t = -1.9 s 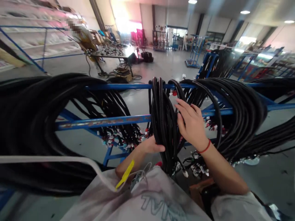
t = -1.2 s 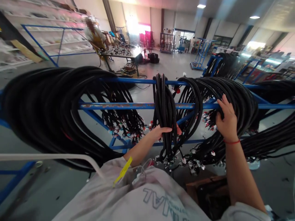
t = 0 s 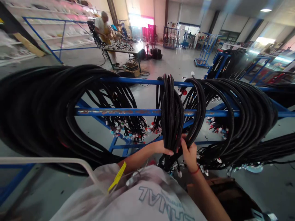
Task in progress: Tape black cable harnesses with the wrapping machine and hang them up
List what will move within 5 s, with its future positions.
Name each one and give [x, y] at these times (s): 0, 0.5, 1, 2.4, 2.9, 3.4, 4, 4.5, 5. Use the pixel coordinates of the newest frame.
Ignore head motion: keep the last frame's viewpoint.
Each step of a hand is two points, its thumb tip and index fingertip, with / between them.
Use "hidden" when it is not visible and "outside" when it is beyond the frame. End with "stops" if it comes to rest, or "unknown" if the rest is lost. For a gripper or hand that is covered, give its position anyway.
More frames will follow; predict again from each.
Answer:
bundle of black cable harnesses: [172, 118] [168, 123] [169, 119] [165, 120] stops
left hand: [173, 158]/[178, 153] [160, 171]/[166, 168] [166, 166]/[179, 156] [205, 157]/[205, 174] [195, 210]/[186, 214] outside unknown
right hand: [184, 137]/[182, 136] [212, 99]/[214, 97] unknown

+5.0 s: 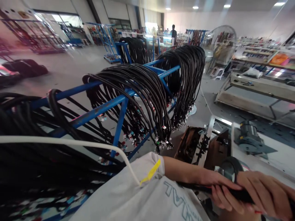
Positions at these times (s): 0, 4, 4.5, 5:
single black cable harness: [226, 192] hidden [209, 159] [237, 180]

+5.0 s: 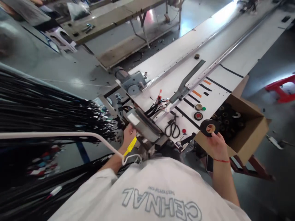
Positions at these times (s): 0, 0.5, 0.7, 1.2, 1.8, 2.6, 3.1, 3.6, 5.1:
single black cable harness: [151, 110] [135, 124] stops
black tape roll: [209, 128] [120, 150] [110, 152] [106, 152] [110, 150] [122, 149] [126, 151] [125, 153] [132, 146]
left hand: [135, 126]/[136, 128] [120, 151]/[131, 136] [115, 149]/[126, 141] [115, 148]/[117, 152] [117, 147]/[123, 143] [127, 146]/[132, 149] [128, 149]/[132, 154] [125, 151]/[130, 155] [131, 146]/[136, 144]
right hand: [212, 133]/[212, 128] [113, 165]/[124, 144] [93, 177]/[106, 150] [89, 171]/[102, 147] [98, 167]/[104, 148] [118, 159]/[123, 146] [124, 155]/[128, 147] [125, 158]/[131, 148] [137, 151]/[138, 148]

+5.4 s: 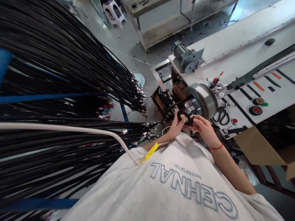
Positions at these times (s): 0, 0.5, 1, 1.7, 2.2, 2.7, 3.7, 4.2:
left hand: [187, 118]/[183, 112] [190, 118]/[186, 111] [190, 118]/[186, 111] [194, 118]/[190, 111] [197, 118]/[190, 113] [195, 116]/[186, 110] [189, 114]/[191, 118] [196, 116]/[192, 113]
right hand: [193, 119]/[191, 119] [194, 123]/[191, 120] [196, 124]/[193, 121] [192, 126]/[190, 122] [195, 127]/[192, 123] [192, 126]/[190, 120] [192, 122]/[192, 126] [194, 120]/[195, 122]

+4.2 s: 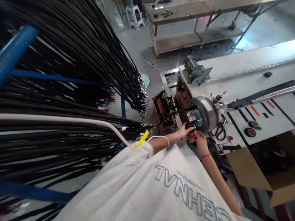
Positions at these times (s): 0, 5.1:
left hand: [195, 127]/[192, 123] outside

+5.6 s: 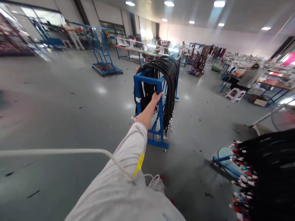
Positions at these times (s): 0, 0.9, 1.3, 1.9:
blue wheeled rack with cables: [157, 95] [141, 108] [137, 122] [118, 182]
left hand: [163, 93]/[159, 92] [131, 116]/[129, 117] unknown

